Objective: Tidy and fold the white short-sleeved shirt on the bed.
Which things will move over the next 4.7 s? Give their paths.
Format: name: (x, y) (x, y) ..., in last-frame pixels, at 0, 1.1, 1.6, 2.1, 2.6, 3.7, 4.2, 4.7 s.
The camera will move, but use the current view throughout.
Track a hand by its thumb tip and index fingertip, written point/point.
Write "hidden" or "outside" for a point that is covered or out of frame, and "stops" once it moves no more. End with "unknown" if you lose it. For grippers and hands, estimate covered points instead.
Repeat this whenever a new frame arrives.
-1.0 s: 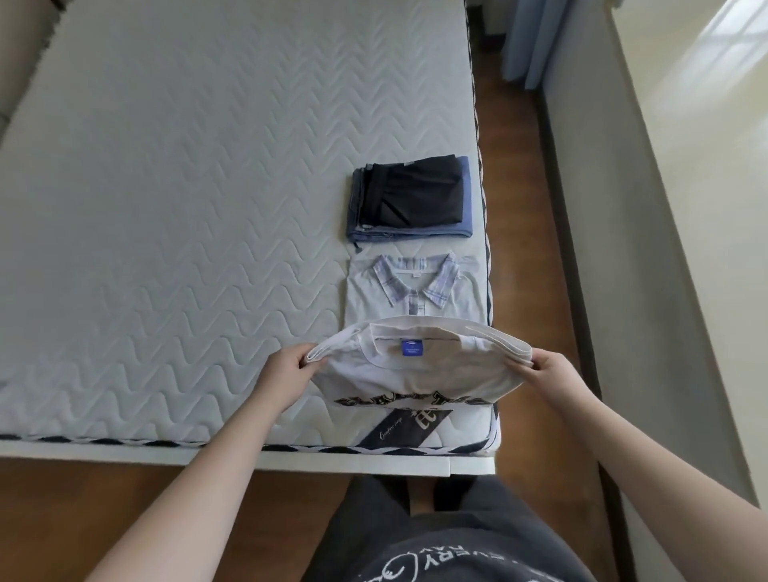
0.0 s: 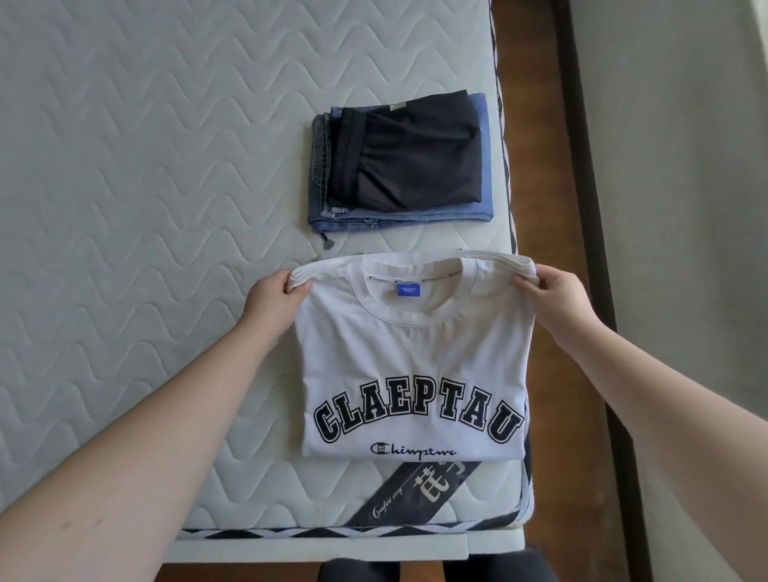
left hand: (309, 284)/(308, 285) (322, 422)/(308, 437) (310, 430)/(296, 429) (408, 401)/(387, 368) (381, 405)/(360, 373) (375, 298)/(355, 265) (347, 298)/(327, 270) (403, 412)/(390, 378)
right hand: (513, 277)/(507, 278) (499, 419)/(514, 435) (508, 422)/(521, 429) (428, 403)/(436, 371) (453, 396)/(471, 363) (438, 286)/(454, 253) (474, 276)/(497, 247) (425, 408)/(437, 375)

